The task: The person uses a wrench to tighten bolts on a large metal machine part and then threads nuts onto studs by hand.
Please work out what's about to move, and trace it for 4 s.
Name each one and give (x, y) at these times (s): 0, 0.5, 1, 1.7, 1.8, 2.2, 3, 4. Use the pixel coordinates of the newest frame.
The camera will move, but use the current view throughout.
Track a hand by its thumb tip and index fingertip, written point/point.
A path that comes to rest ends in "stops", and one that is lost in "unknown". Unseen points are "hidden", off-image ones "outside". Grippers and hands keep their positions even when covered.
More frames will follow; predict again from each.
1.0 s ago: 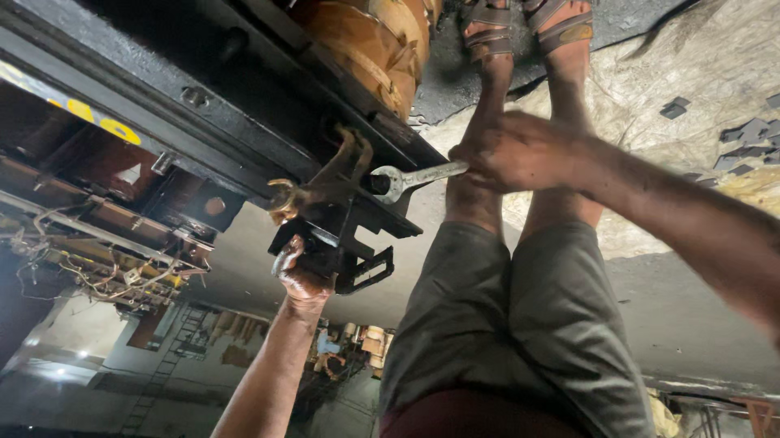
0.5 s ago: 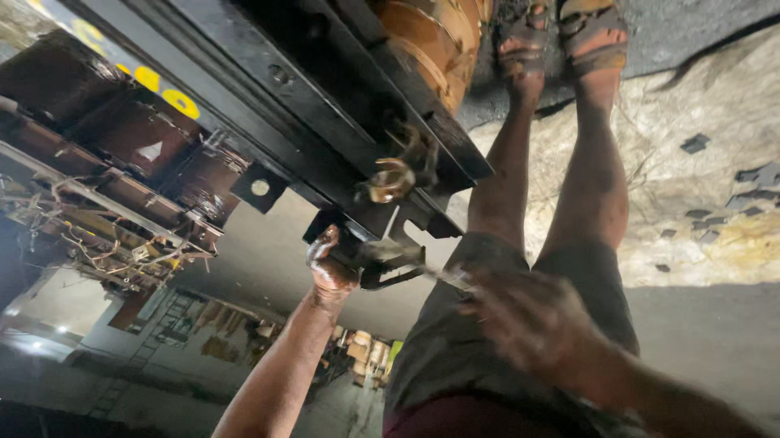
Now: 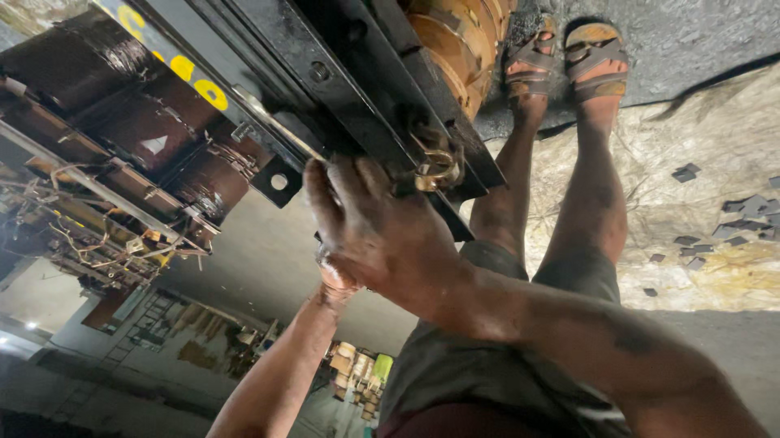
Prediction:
silver combination wrench: (310, 151) (322, 125) stops
left hand: (345, 225)/(356, 220) (339, 237)/(347, 223) (338, 233)/(345, 222) (336, 236)/(342, 225) (338, 236)/(347, 223) (340, 233)/(355, 217) (338, 232)/(359, 215) (348, 242)/(350, 221)
right hand: (336, 230)/(328, 167) (479, 198)/(486, 187) (463, 200)/(456, 177) (463, 197)/(458, 163) (458, 201)/(464, 163) (455, 209)/(456, 176) (455, 212)/(456, 173) (459, 192)/(455, 160)

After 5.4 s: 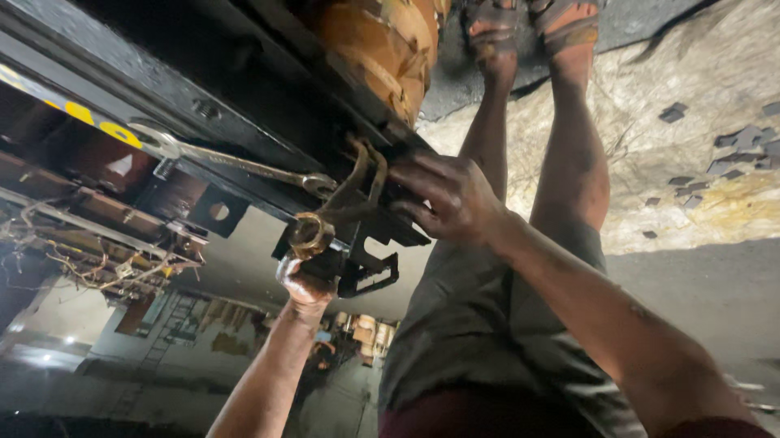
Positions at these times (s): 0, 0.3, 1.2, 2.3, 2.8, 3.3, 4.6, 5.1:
small dark metal nut: hidden hidden hidden hidden hidden (409, 194) (449, 190) (444, 226)
left hand: (299, 256)/(314, 233) (302, 252)/(313, 235) (296, 256)/(315, 224) (304, 247)/(325, 228) (305, 251)/(322, 230) (300, 250)/(323, 227) (298, 247)/(314, 224) (302, 246)/(306, 248)
right hand: (408, 203)/(396, 166) (402, 207)/(403, 172) (402, 211)/(398, 183) (413, 213)/(399, 175) (414, 199)/(400, 187) (417, 215)/(412, 174) (439, 205)/(445, 196) (423, 228)/(419, 204)

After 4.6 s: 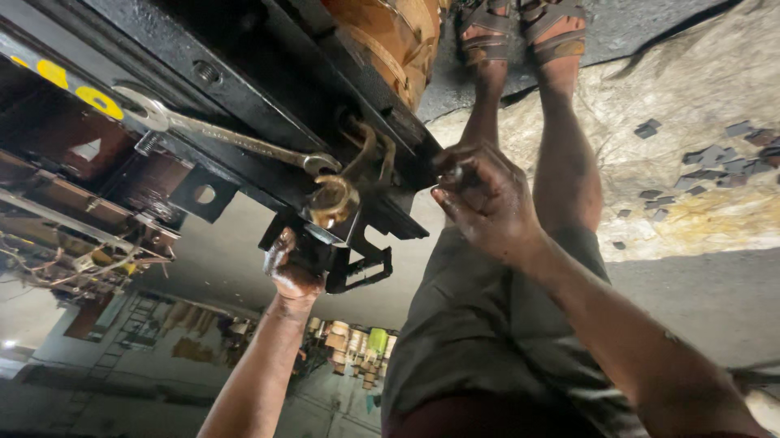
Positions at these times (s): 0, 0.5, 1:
small dark metal nut: (452, 178) (445, 215) (439, 251)
left hand: (285, 235)/(303, 212) (290, 234)/(295, 237) (258, 240)/(276, 200)
right hand: (440, 194)/(448, 184) (424, 216)/(419, 191) (430, 259)/(431, 238)

